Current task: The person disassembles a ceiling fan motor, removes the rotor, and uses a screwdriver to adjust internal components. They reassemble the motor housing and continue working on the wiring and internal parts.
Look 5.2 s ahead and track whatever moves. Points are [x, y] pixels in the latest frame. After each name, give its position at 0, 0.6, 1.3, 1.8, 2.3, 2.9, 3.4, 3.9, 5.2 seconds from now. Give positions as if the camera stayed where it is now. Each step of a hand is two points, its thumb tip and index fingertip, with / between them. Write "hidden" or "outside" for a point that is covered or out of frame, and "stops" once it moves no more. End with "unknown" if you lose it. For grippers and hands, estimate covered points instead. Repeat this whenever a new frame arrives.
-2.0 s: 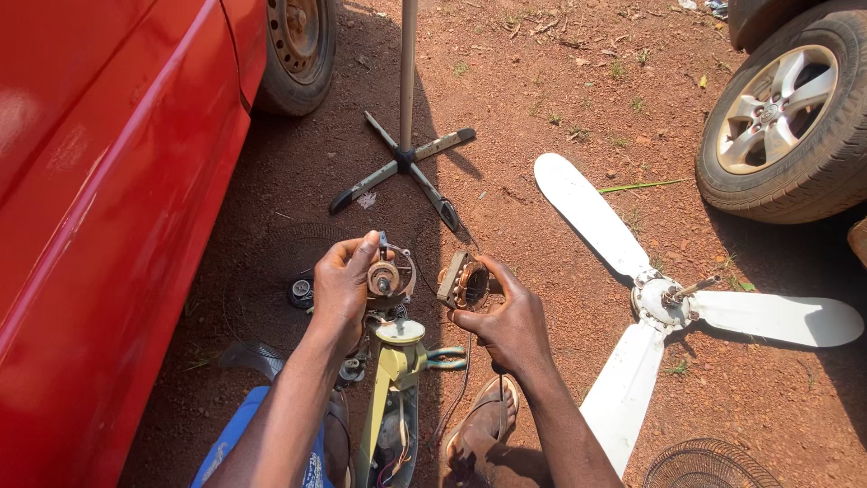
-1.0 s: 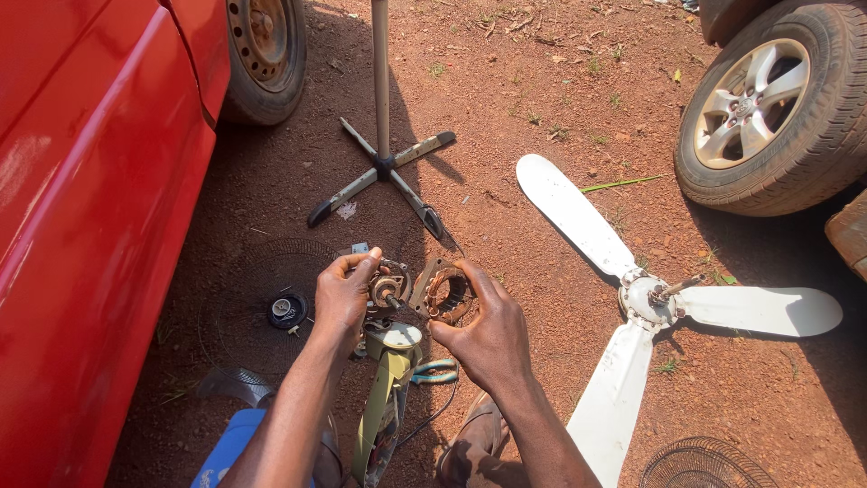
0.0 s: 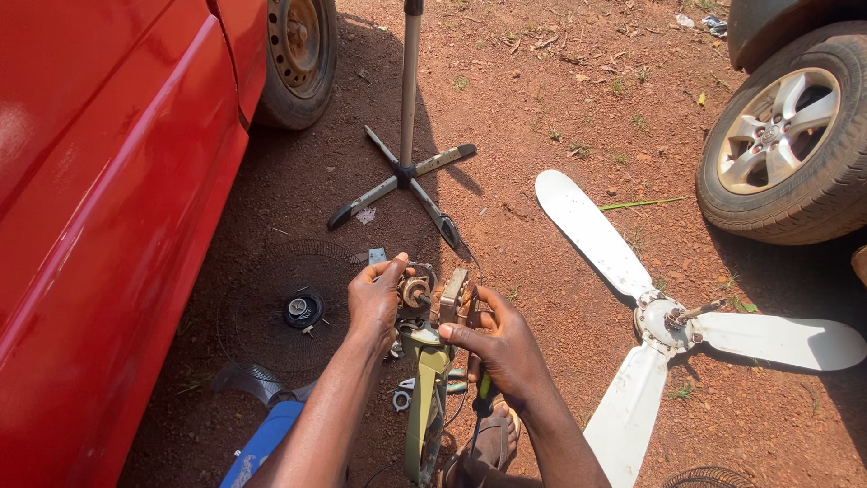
olive-green fan neck with front motor housing and rotor: [429, 358] [441, 381] [440, 381] [444, 385] [438, 364] [455, 372] [457, 375] [442, 371] [426, 358]
square stator with copper windings: [458, 298] [429, 292] [427, 297] [432, 294] [442, 293] [448, 294] [449, 296] [448, 298] [418, 283]
metal rear motor cover with gearbox: [394, 347] [415, 348] [411, 354] [405, 353] [409, 348] [418, 345] [421, 355] [412, 358] hidden
yellow and black screwdriver: [484, 393] hidden hidden hidden hidden [536, 373] [499, 370] [486, 360] [495, 381]
left hand: [402, 259]/[404, 268] [409, 262]/[408, 264] [406, 267]/[413, 264] [411, 264]/[417, 263] [422, 269]/[429, 266] [433, 262]/[444, 261] [435, 261]/[451, 276] [435, 263]/[447, 268] [389, 248]/[404, 257]
right hand: [444, 334]/[469, 298] [412, 320]/[454, 280] [407, 324]/[451, 303] [412, 321]/[455, 305] [418, 313]/[456, 307] [479, 317]/[494, 294] [464, 315]/[460, 294] [457, 316]/[453, 283] [496, 312]/[485, 323]

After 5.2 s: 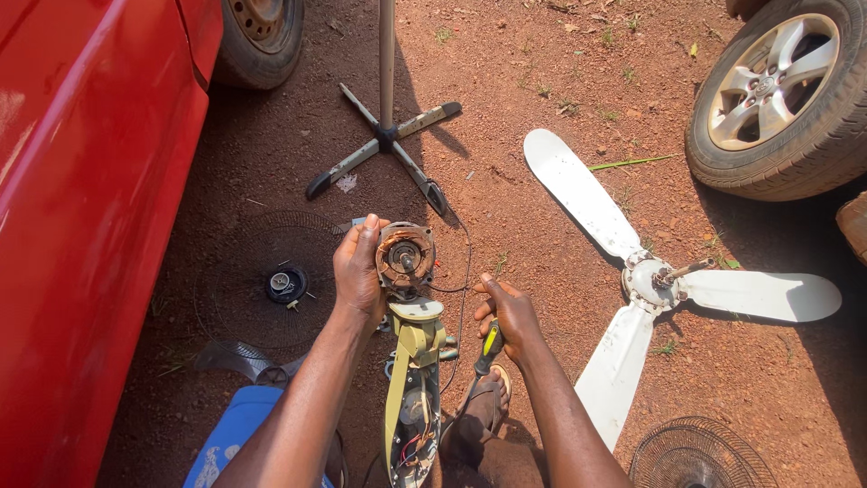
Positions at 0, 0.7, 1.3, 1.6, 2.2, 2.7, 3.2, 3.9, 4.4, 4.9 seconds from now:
olive-green fan neck with front motor housing and rotor: [417, 333] [387, 313] [394, 319] [392, 361] [381, 390] [438, 347] [438, 353] [453, 341] [470, 322] [467, 311]
square stator with copper windings: [405, 255] [373, 236] [377, 238] [392, 288] [376, 336] [414, 269] [426, 277] [446, 253] [482, 246] [473, 236]
metal rear motor cover with gearbox: hidden hidden hidden hidden hidden hidden hidden [408, 352] [390, 247] [405, 253]
yellow and black screwdriver: [488, 350] hidden hidden [447, 322] [425, 323] hidden hidden hidden [438, 317] [438, 317]
left hand: [371, 219]/[389, 227] [333, 200]/[354, 204] [336, 205]/[359, 210] [371, 257]/[382, 269] [358, 308]/[368, 315] [381, 238]/[398, 246] [394, 239]/[389, 238] [396, 288]/[431, 302] [356, 225]/[371, 228] [391, 223]/[374, 218]
right hand: [488, 280]/[477, 292] [401, 362]/[396, 372] [414, 315]/[410, 320] [434, 283]/[436, 283] [428, 342]/[431, 335] [457, 235]/[436, 247] [434, 304]/[427, 264] [449, 263]/[449, 260] [475, 258]/[490, 251] [473, 247]/[461, 247]

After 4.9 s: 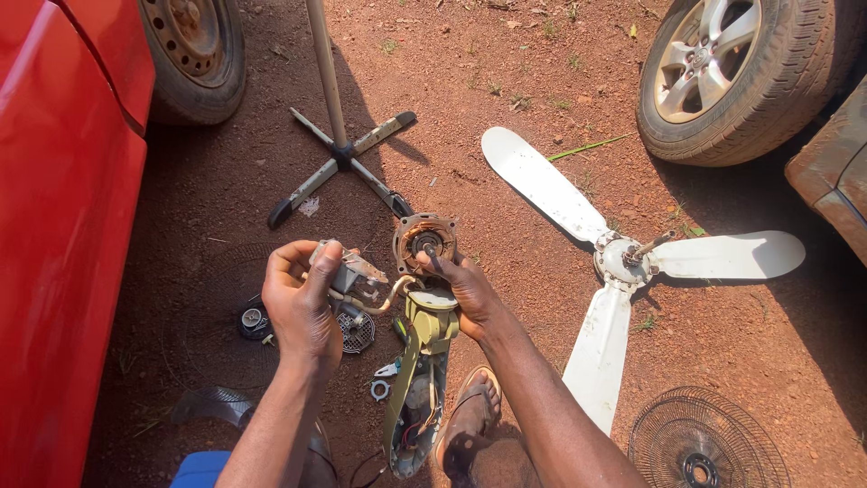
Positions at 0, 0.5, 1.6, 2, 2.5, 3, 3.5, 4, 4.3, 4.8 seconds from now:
olive-green fan neck with front motor housing and rotor: [429, 323] [421, 318] [408, 334] [403, 341] [410, 342] [394, 346] [381, 348] [402, 374] [403, 441] [408, 350]
square stator with copper windings: [425, 245] [424, 240] [419, 242] [410, 250] [400, 258] [390, 266] [361, 258] [384, 285] stops
metal rear motor cover with gearbox: [352, 275] [352, 257] [399, 257] [402, 256] [416, 258] [354, 257] [297, 266] [342, 280] [335, 273] [407, 253]
left hand: [331, 247]/[316, 244] [329, 256]/[318, 229] [378, 260]/[366, 257] [378, 267]/[359, 250] [418, 272]/[387, 254] [342, 268]/[382, 286] [301, 265]/[347, 250] [316, 275]/[369, 271] [326, 252]/[357, 255] [354, 264]/[344, 275]
right hand: [425, 257]/[417, 257] [434, 252]/[409, 254] [444, 239]/[389, 252] [437, 248]/[393, 252] [439, 254]/[390, 262] [401, 261]/[364, 288] [347, 267]/[391, 258] [406, 275]/[415, 229] [318, 297]/[356, 225] [394, 244]/[405, 242]

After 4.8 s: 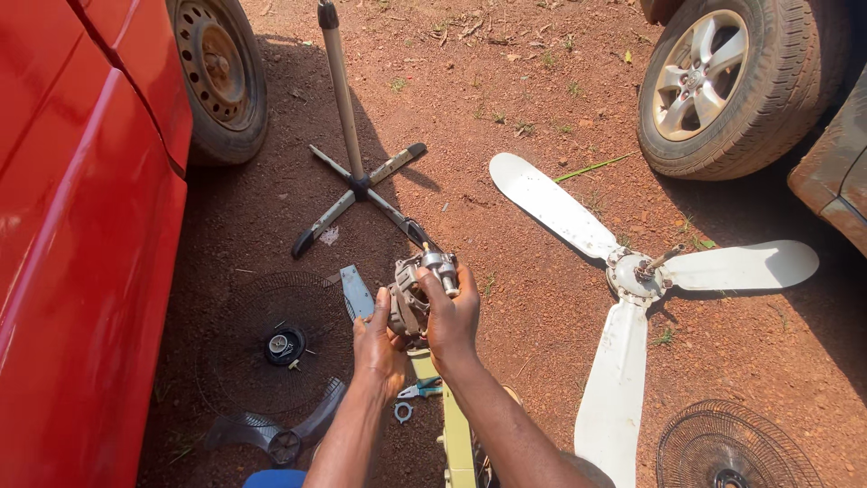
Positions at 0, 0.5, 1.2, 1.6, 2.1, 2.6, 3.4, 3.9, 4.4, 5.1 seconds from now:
olive-green fan neck with front motor housing and rotor: [436, 366] [457, 353] [416, 347] [412, 342] [411, 343] [418, 348] [411, 352] [416, 350] [433, 356] [428, 357]
square stator with copper windings: [405, 306] [421, 287] [388, 280] [385, 274] [387, 275] [398, 281] [400, 281] [405, 282] [415, 290] [411, 291]
metal rear motor cover with gearbox: [433, 274] [474, 255] [457, 258] [458, 263] [448, 270] [448, 276] [443, 280] [446, 277] [445, 282] [438, 284]
left hand: [385, 287]/[372, 298] [415, 287]/[421, 286] [378, 285]/[381, 288] [378, 283]/[372, 272] [385, 283]/[373, 270] [402, 287]/[377, 271] [404, 289]/[377, 272] [404, 287]/[378, 273] [403, 285]/[405, 288] [386, 284]/[404, 287]
right hand: [422, 266]/[431, 265] [507, 247]/[471, 238] [496, 258]/[469, 251] [498, 260]/[475, 246] [483, 263]/[463, 246] [483, 264]/[457, 250] [474, 267]/[455, 249] [477, 266]/[463, 244] [457, 274]/[456, 264] [443, 278]/[446, 272]

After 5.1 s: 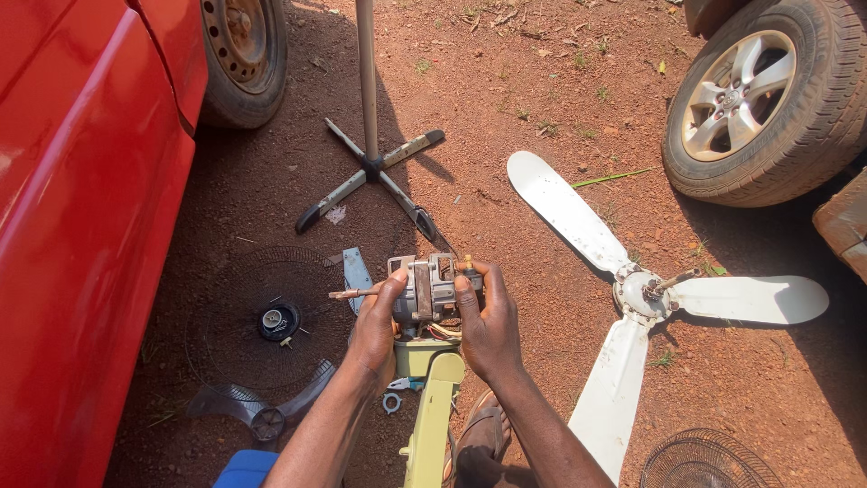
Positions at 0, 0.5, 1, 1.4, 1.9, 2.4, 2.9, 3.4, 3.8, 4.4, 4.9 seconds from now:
olive-green fan neck with front motor housing and rotor: [433, 359] [424, 360] [425, 365] [418, 355] [421, 359] [424, 391] [429, 388] [435, 369] [386, 346] [251, 342] [261, 361]
square stator with copper windings: [423, 287] [425, 287] [415, 291] [412, 284] [391, 282] [408, 285] [434, 284] [431, 259] [380, 237] [221, 270] [237, 314]
metal rear motor cover with gearbox: [452, 283] [452, 286] [443, 289] [442, 284] [430, 293] [412, 314] [427, 320] [431, 286] [379, 261] [226, 288] [240, 325]
left hand: [398, 277]/[415, 281] [402, 274]/[407, 283] [397, 276]/[417, 291] [397, 277]/[394, 266] [365, 257]/[404, 256] [367, 262]/[434, 281] [281, 257]/[359, 233] [413, 313]/[408, 250] [349, 281]/[369, 250] [201, 294]/[217, 270] [222, 332]/[233, 324]
right hand: [459, 279]/[462, 271] [451, 303]/[457, 275] [438, 305]/[448, 277] [438, 307]/[447, 267] [420, 335]/[480, 254] [449, 344]/[438, 286] [449, 354]/[458, 279] [449, 318]/[445, 258] [422, 291]/[441, 233] [329, 327]/[332, 326] [304, 336]/[305, 326]

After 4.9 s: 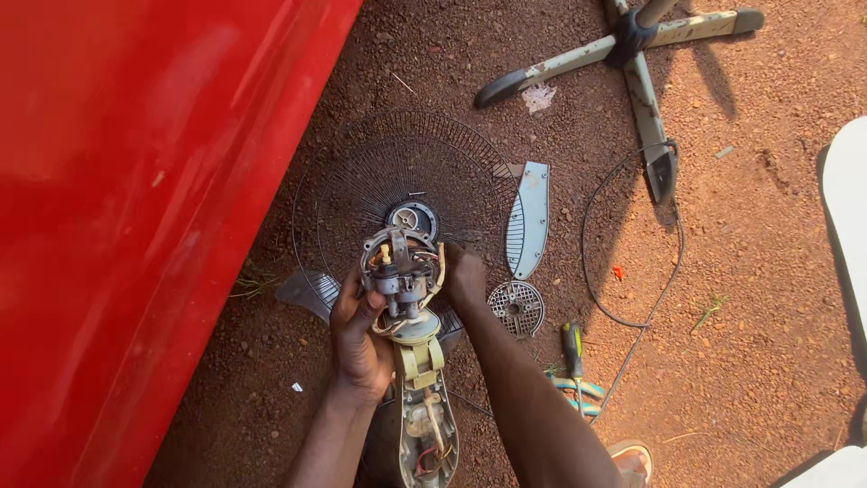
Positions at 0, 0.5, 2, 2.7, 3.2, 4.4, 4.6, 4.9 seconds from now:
olive-green fan neck with front motor housing and rotor: [419, 358] [443, 354] outside outside outside outside outside outside
square stator with copper windings: [400, 252] [420, 249] outside outside outside outside outside outside
metal rear motor cover with gearbox: [400, 274] [415, 271] outside outside outside outside outside outside
left hand: [376, 292]/[383, 254] [400, 287]/[416, 256] outside outside outside outside outside outside
right hand: [441, 261]/[446, 247] [457, 248]/[458, 249] outside outside outside outside outside outside

